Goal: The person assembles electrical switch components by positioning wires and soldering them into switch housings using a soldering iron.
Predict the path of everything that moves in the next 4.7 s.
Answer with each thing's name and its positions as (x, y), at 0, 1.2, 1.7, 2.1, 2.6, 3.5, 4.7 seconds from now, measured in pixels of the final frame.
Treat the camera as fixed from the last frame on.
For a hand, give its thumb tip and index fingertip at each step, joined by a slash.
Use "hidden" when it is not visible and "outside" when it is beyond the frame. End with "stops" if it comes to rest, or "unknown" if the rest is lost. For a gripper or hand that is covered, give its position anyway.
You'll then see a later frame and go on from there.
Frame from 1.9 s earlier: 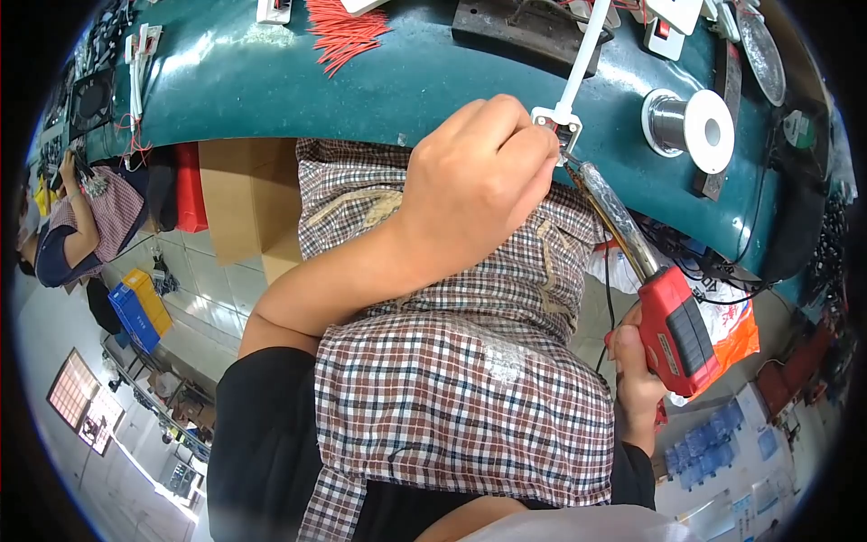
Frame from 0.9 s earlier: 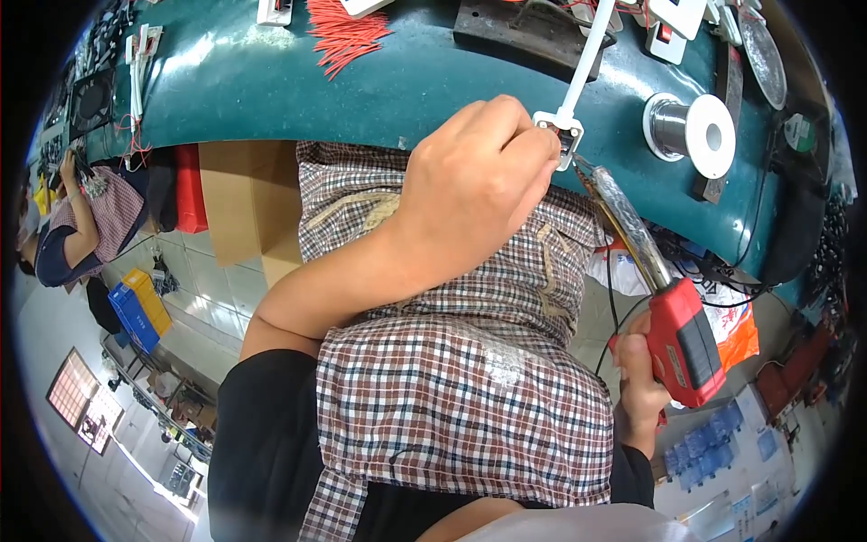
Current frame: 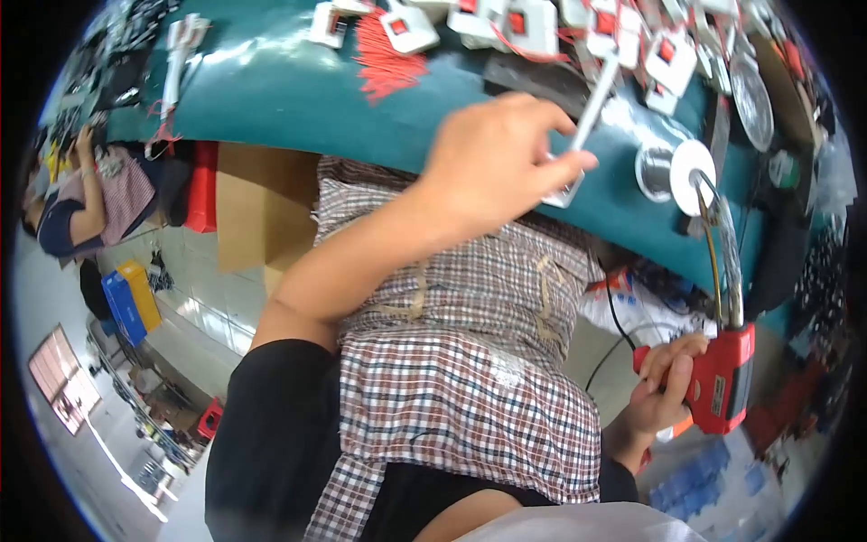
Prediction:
red soldering gun: (729, 355) (759, 359) (755, 359) (761, 372) (763, 360) (752, 353) (727, 349)
white switch housing with stem: hidden hidden hidden hidden (569, 211) (560, 180) (572, 182)
left hand: (576, 161)/(555, 142) outside unknown
right hand: (682, 357)/(681, 346) (718, 354)/(712, 352) (713, 361)/(713, 349) (723, 367)/(725, 354) (728, 357)/(721, 346) (713, 351)/(703, 347) (683, 351)/(677, 346)

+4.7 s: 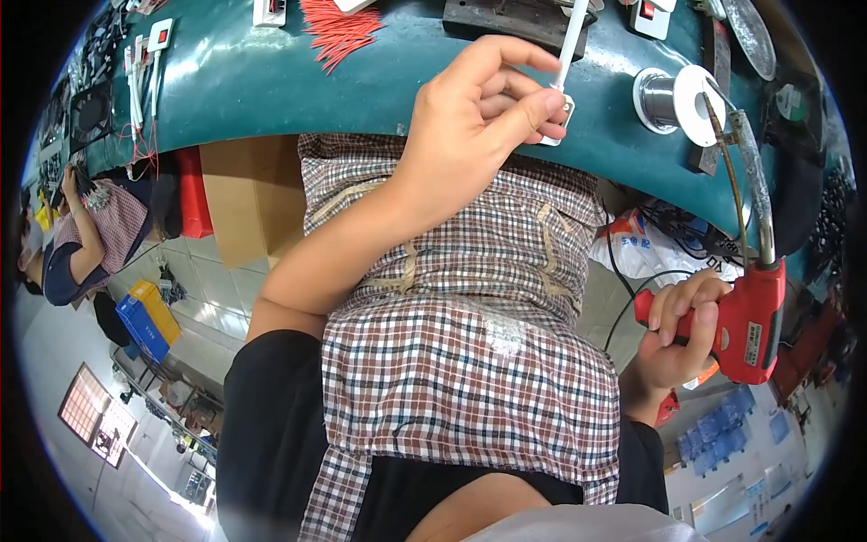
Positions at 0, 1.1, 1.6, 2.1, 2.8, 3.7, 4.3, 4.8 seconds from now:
red soldering gun: (755, 299) (677, 274) (688, 284) (682, 280) (698, 286) (701, 286) (681, 280) (678, 273)
white switch housing with stem: (557, 117) (556, 108) (557, 108) (558, 108) hidden (544, 104) stops
short red wire: hidden hidden hidden hidden hidden (368, 49) (543, 118) (545, 118)
left hand: (556, 99)/(554, 81) (536, 120)/(533, 115) (538, 118)/(541, 108) (538, 118)/(542, 108) unknown
right hand: (706, 303)/(699, 296) (624, 296)/(631, 290) (633, 304)/(639, 293) (631, 298)/(639, 291) (643, 300)/(650, 292) (649, 301)/(651, 292) (632, 300)/(636, 286) (630, 295)/(631, 288)

